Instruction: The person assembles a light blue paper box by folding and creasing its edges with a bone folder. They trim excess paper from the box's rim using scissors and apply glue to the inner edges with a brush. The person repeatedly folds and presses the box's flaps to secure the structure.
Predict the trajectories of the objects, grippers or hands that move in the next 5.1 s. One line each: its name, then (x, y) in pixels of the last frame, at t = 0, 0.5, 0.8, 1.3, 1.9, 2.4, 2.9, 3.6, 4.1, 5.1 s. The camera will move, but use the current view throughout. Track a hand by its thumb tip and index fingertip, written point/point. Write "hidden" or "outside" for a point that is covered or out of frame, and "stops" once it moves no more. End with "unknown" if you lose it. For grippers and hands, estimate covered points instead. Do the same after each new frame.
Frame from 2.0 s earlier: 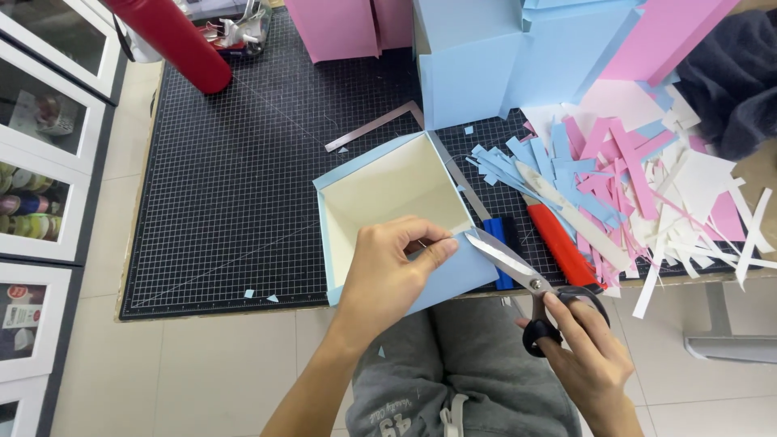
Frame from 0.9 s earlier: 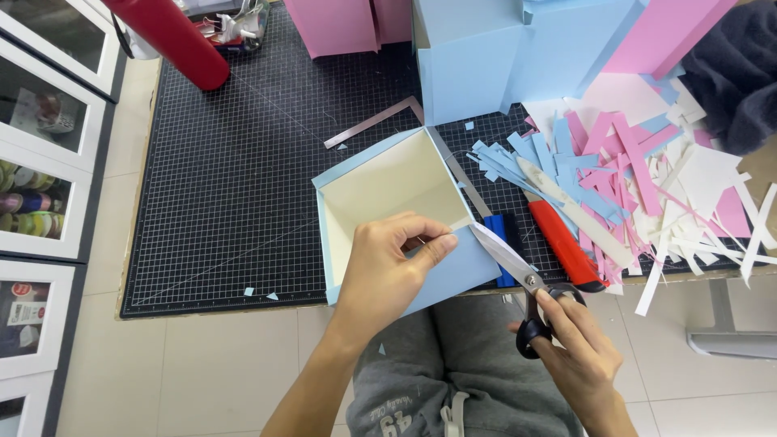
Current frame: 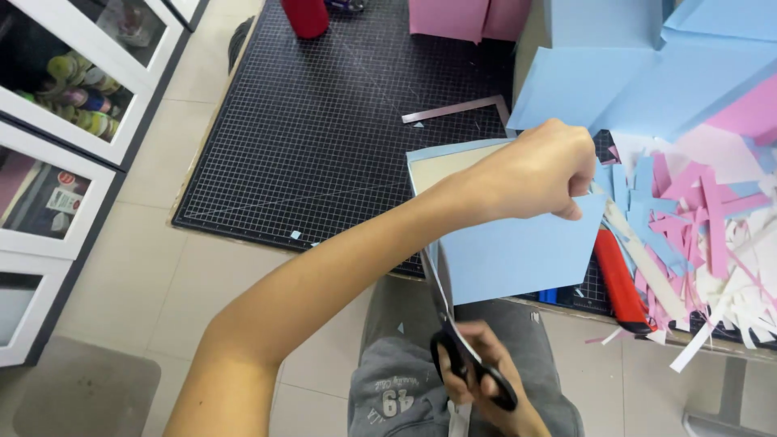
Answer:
light blue open paper box: (504, 228) (503, 226) (503, 226) (502, 227) (504, 225) (503, 225) (464, 213) (467, 180) (505, 242) (505, 241)
black-handled scissors: (449, 330) (438, 321) (437, 321) (440, 320) (442, 319) (443, 318) (480, 358) (579, 323) (600, 312) (589, 308)
left hand: (569, 222)/(556, 199) (572, 221)/(560, 203) (571, 221)/(555, 202) (574, 223)/(557, 207) (572, 222)/(552, 199) (570, 220)/(552, 200) (493, 131)/(498, 163) (513, 253)/(503, 244) (564, 258)/(554, 242) (563, 257)/(549, 239)
right hand: (486, 381)/(453, 331) (469, 368)/(440, 320) (466, 368)/(440, 320) (463, 371)/(445, 317) (459, 371)/(447, 315) (456, 373)/(448, 314) (519, 410)/(484, 362) (558, 376)/(589, 325) (576, 349)/(616, 326) (579, 367)/(605, 322)

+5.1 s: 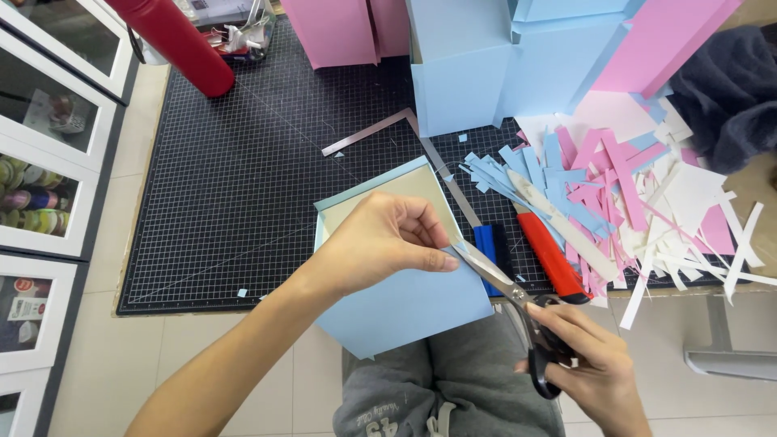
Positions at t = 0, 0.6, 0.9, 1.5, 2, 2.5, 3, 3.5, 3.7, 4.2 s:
light blue open paper box: (401, 265) (401, 264) (403, 262) (414, 242) (405, 242) stops
black-handled scissors: (520, 297) (512, 295) (515, 289) (396, 350) (381, 330) (378, 332) (390, 325) stops
left hand: (456, 266)/(441, 253) (455, 263)/(440, 248) (461, 257)/(444, 244) (419, 240)/(371, 218) (411, 239)/(398, 243) (413, 240)/(401, 245) (417, 245)/(391, 249) (416, 244)/(389, 248) (417, 244)/(395, 248) (421, 240)/(371, 225)
right hand: (525, 356)/(533, 308) (518, 346)/(520, 307) (526, 336)/(523, 304) (426, 394)/(392, 348) (407, 382)/(383, 329) (405, 387)/(376, 330) (403, 388)/(390, 321) (397, 389)/(390, 321) stops

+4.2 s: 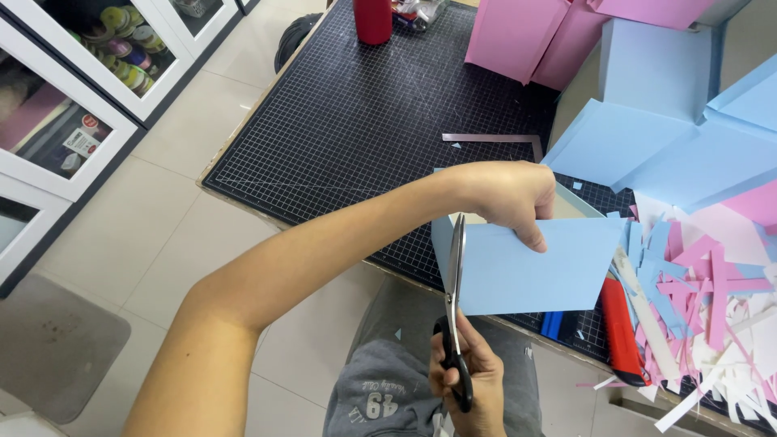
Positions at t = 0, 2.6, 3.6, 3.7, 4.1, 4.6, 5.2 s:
light blue open paper box: (527, 251) hidden hidden (494, 231) (518, 226) stops
black-handled scissors: (452, 313) (681, 319) stops
long wooden glue brush: hidden outside outside outside (611, 355) (571, 381) (649, 358)
right hand: (449, 370)/(456, 309) outside outside outside (558, 314)/(561, 309) (528, 346)/(528, 339) (610, 309)/(611, 302)

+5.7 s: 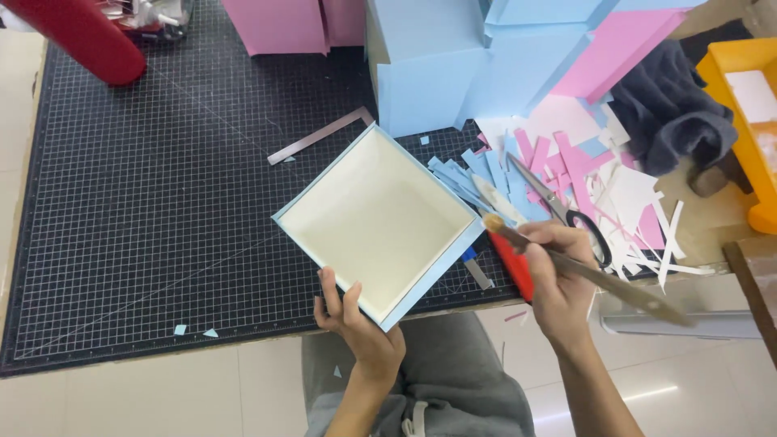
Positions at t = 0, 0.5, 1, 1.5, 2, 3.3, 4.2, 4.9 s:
light blue open paper box: (378, 225) (379, 224) (378, 225) (371, 229) (362, 234) (362, 236) (377, 223) (366, 223)
long wooden glue brush: (583, 269) (586, 269) (574, 269) (537, 289) (482, 362) (480, 376) (567, 234) outside
left hand: (385, 315)/(359, 287) (386, 315)/(361, 285) (385, 304)/(362, 285) (392, 306)/(361, 282) (388, 303)/(361, 280) (384, 335)/(364, 282) (383, 315)/(359, 289) (323, 178)/(313, 176)
right hand: (533, 244)/(534, 239) (542, 244)/(539, 244) (499, 263)/(491, 270) (476, 265)/(472, 264) (420, 340)/(423, 348) (419, 363)/(412, 362) (527, 225)/(518, 232) outside

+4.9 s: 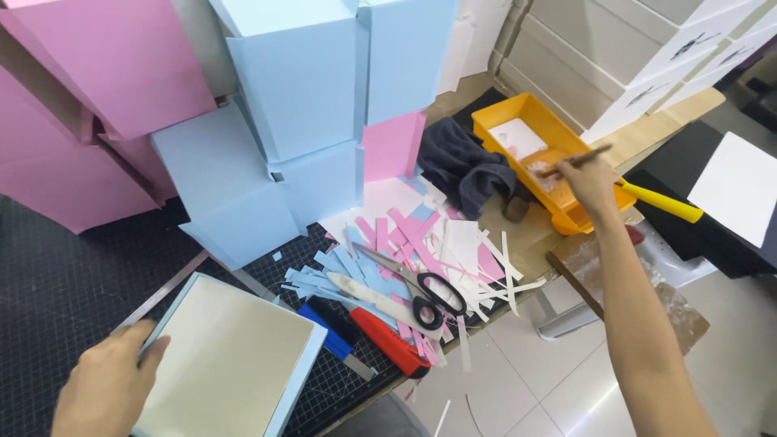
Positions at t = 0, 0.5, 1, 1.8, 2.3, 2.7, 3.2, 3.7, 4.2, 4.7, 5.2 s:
light blue open paper box: (228, 362) (212, 374) (191, 389) (186, 391) (188, 390) (194, 386) (194, 385) (190, 390) (200, 383) (198, 388) (194, 387)
long wooden glue brush: (575, 161) (579, 155) (522, 226) outside (335, 400) outside outside (337, 413) (334, 388) (321, 421) (354, 349)
right hand: (562, 160)/(557, 166) (558, 159)/(555, 169) (461, 250)/(454, 227) outside (294, 393)/(288, 398) outside outside (293, 416)/(292, 420) (298, 398)/(290, 407) (299, 420)/(293, 432) (314, 343)/(305, 357)

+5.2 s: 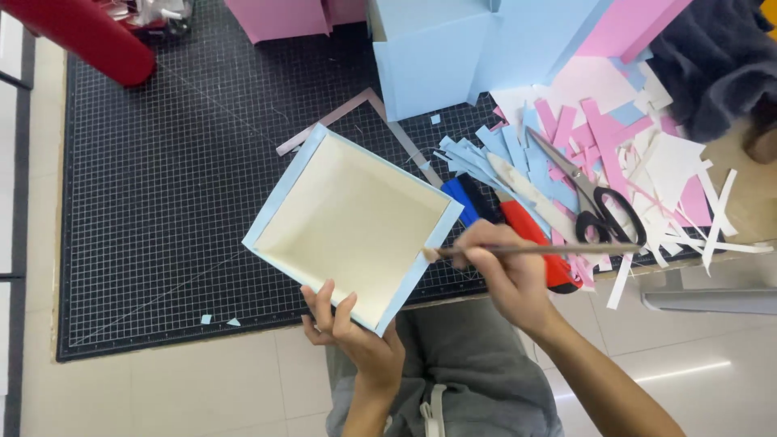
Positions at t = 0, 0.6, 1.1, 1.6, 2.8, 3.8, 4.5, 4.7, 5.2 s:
light blue open paper box: (352, 228) (353, 228) (354, 225) (352, 229) (350, 231) (338, 227) (320, 224) (320, 221) (312, 229)
long wooden glue brush: (532, 250) (563, 233) (559, 197) (539, 216) hidden hidden hidden hidden hidden
white bone folder: (534, 199) (534, 199) (534, 199) (534, 199) (534, 199) (515, 185) (515, 203) (542, 174) (380, 320)
left hand: (383, 311)/(354, 300) (380, 312)/(356, 300) (382, 312)/(356, 299) (379, 307)/(356, 298) (389, 343)/(342, 300) (424, 245)/(442, 173) (414, 249)/(426, 173) (412, 251)/(423, 172) (348, 175)/(415, 170)
right hand: (485, 228)/(472, 239) (511, 212)/(499, 212) (516, 194)/(507, 204) (487, 220)/(477, 230) (663, 211)/(646, 200) (518, 195)/(532, 180) (533, 222)/(544, 214) (563, 196)/(562, 194) (419, 343)/(400, 319)

